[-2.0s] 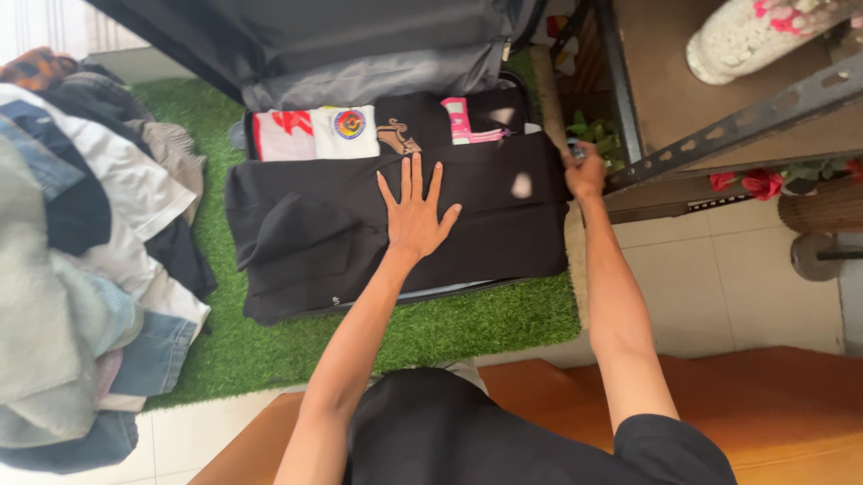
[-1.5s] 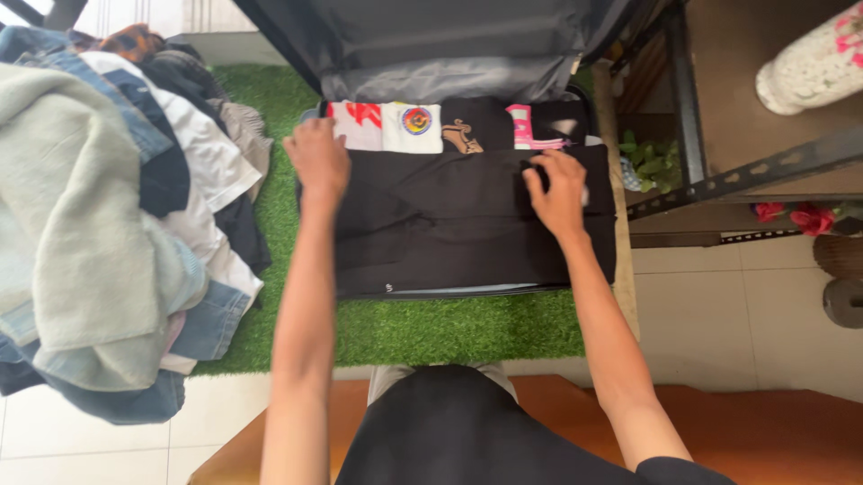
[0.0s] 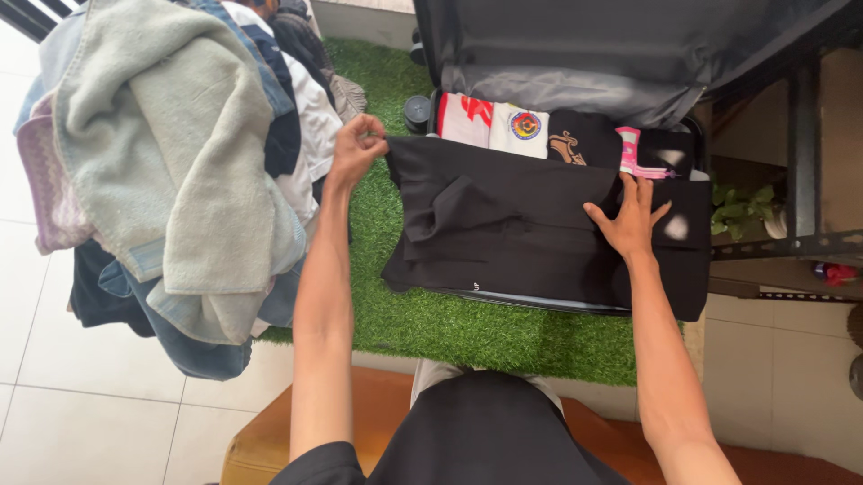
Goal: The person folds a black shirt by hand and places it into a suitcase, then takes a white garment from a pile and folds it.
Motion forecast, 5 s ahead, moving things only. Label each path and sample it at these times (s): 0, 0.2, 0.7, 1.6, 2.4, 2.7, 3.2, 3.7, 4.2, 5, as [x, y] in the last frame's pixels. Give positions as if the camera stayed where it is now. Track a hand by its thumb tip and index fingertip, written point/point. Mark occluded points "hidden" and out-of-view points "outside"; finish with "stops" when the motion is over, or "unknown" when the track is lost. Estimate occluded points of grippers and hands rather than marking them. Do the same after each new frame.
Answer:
black long-sleeved shirt: [550, 229] [551, 229] [548, 226] [560, 232] [564, 240] [563, 239] [562, 235] [562, 234] [566, 237] [559, 232]
left hand: [387, 143]/[384, 132] [396, 153]/[402, 136] [390, 140]/[397, 134] [462, 266]/[462, 228] [432, 272]/[433, 257] [434, 236]/[430, 220] [432, 178]/[432, 153] [435, 196]/[429, 145] [467, 204]/[461, 163] [400, 154]/[405, 157]
right hand: [585, 205]/[621, 172] [532, 192]/[539, 163] [472, 245]/[477, 220] [495, 272]/[472, 262] [523, 275]/[519, 262] [522, 244]/[520, 231] [513, 188]/[516, 164] [509, 205]/[507, 185] [478, 206]/[487, 172] [471, 218]/[484, 180]

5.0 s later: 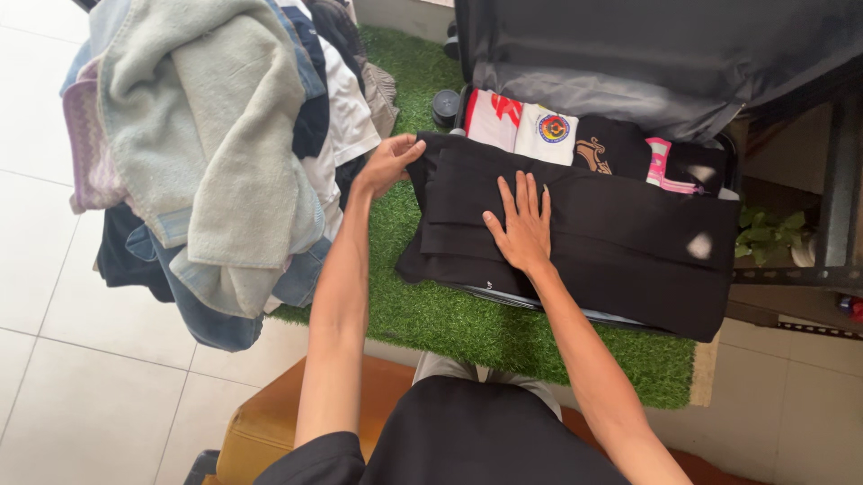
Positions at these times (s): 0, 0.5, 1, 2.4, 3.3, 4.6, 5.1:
left hand: [422, 145]/[426, 150] [415, 154]/[419, 120] [401, 217]/[393, 212] [399, 255]/[393, 237] [405, 239]/[398, 223] [552, 240]/[556, 205] [672, 288]/[689, 251]
right hand: [486, 214]/[503, 178] [469, 220]/[483, 190] [413, 143]/[422, 126] [411, 132]/[401, 130] [442, 154]/[439, 137] [721, 346]/[690, 339] [738, 339]/[721, 316]

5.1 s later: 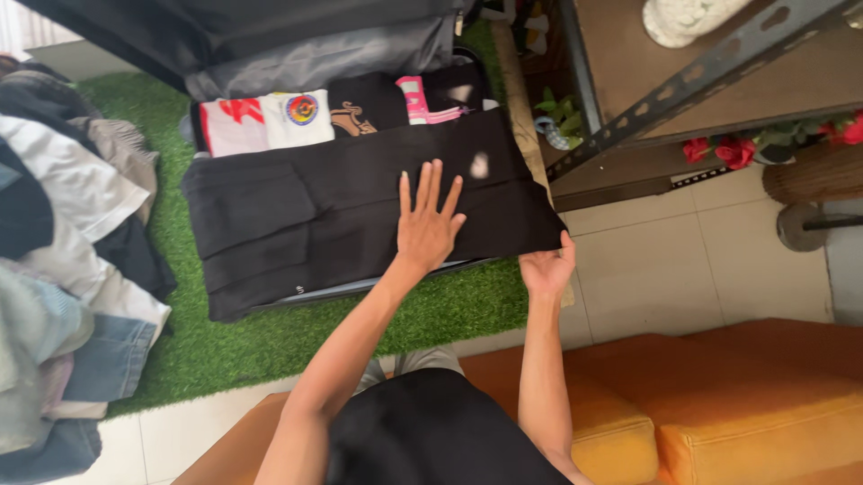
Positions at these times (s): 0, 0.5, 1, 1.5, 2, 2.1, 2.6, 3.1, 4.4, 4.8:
black long-sleeved shirt: [371, 209] [386, 209] [392, 211] [396, 205] [386, 199] [384, 201] [347, 206] stops
left hand: [462, 217]/[458, 177] [552, 268]/[566, 194] [573, 227]/[581, 175] [608, 240]/[596, 189] [548, 185]/[530, 149] [548, 179]/[529, 148] [497, 149]/[482, 125] [460, 167]/[469, 154] [445, 186]/[431, 151] [452, 188]/[436, 151]
right hand: [564, 233]/[549, 218] [589, 228]/[575, 205] [580, 214]/[561, 191] [574, 186]/[543, 168] [591, 162]/[553, 141] [593, 162]/[553, 140] [523, 153]/[492, 129] [488, 170]/[477, 143] [486, 166]/[502, 166] [484, 175]/[508, 168]

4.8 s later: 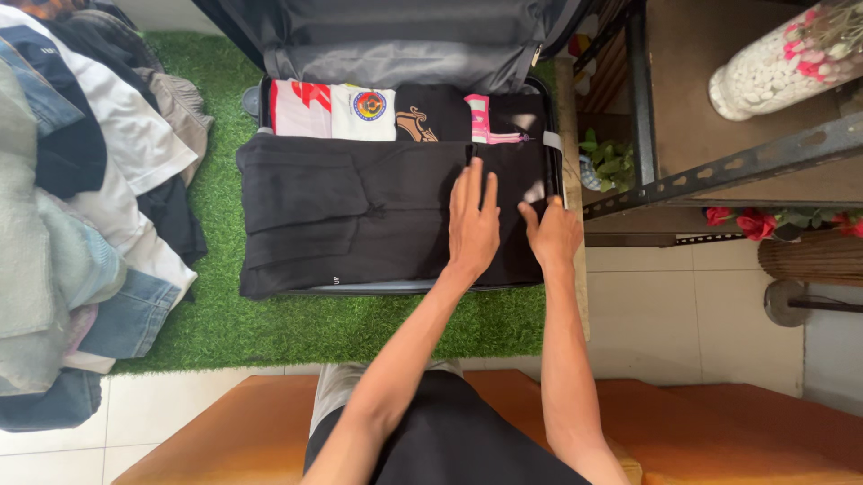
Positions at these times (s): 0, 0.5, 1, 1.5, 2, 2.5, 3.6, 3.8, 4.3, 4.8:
black long-sleeved shirt: [394, 216] [396, 217] [397, 216] [388, 217] [344, 222] [344, 222] [352, 220] [352, 226] [353, 225] [347, 247]
left hand: [496, 212]/[489, 174] [505, 207]/[498, 177] [507, 211]/[487, 175] [495, 217]/[475, 194] [452, 198]/[455, 182] [423, 213]/[433, 211] [404, 227]/[384, 192] [404, 248]/[383, 213] [270, 320]/[244, 292] [208, 326]/[212, 312]
right hand: [525, 203]/[549, 200] [536, 200]/[533, 196] [540, 212]/[530, 199] [519, 215]/[525, 186] [442, 231]/[460, 176] [459, 220]/[462, 204] [448, 251]/[457, 216] [457, 234]/[454, 218] [475, 225]/[470, 227] [469, 263]/[467, 240]

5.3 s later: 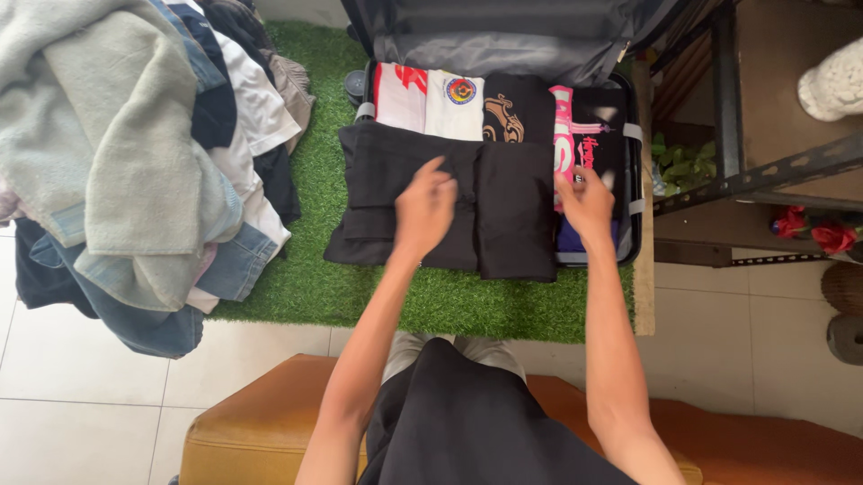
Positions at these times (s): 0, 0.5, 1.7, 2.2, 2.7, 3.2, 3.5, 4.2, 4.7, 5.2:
left hand: [445, 186]/[436, 168] [499, 156]/[500, 132] [503, 276]/[491, 243] [473, 270]/[473, 264] [485, 253]/[472, 249] [483, 251]/[486, 230] [483, 252]/[487, 228] [490, 236]/[489, 210] [522, 218]/[498, 174] [525, 177]/[507, 143]
right hand: [555, 183]/[567, 175] [546, 164]/[558, 164] [542, 235]/[548, 223] [544, 197]/[556, 182] [479, 153]/[504, 142] [488, 139]/[497, 133] [487, 135]/[497, 116] [552, 188]/[574, 194] [546, 211]/[539, 199] [547, 217]/[548, 190]

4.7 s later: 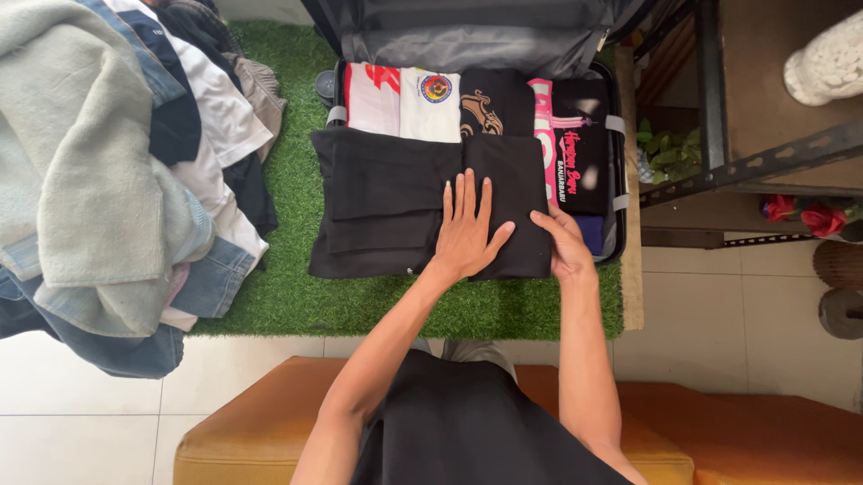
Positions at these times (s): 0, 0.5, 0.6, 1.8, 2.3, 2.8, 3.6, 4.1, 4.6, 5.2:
black long-sleeved shirt: [434, 205] [438, 208] [437, 210] [397, 204] [393, 209] [389, 213] [413, 211] [428, 210] [433, 215] [431, 234]
left hand: [509, 224]/[483, 179] [511, 181]/[490, 146] [510, 181]/[488, 146] [405, 196]/[430, 198] [407, 226]/[382, 191] [430, 292]/[434, 283] [477, 298]/[485, 286] [496, 294]/[505, 284] [402, 251]/[384, 230] [358, 295]/[359, 298]
right hand: [534, 215]/[527, 201] [535, 222]/[535, 192] [533, 220]/[534, 190] [454, 283]/[456, 256] [462, 274]/[460, 275] [449, 289]/[457, 275] [483, 137]/[495, 151] [496, 165]/[514, 161] [491, 211]/[504, 202] [488, 221]/[492, 199]

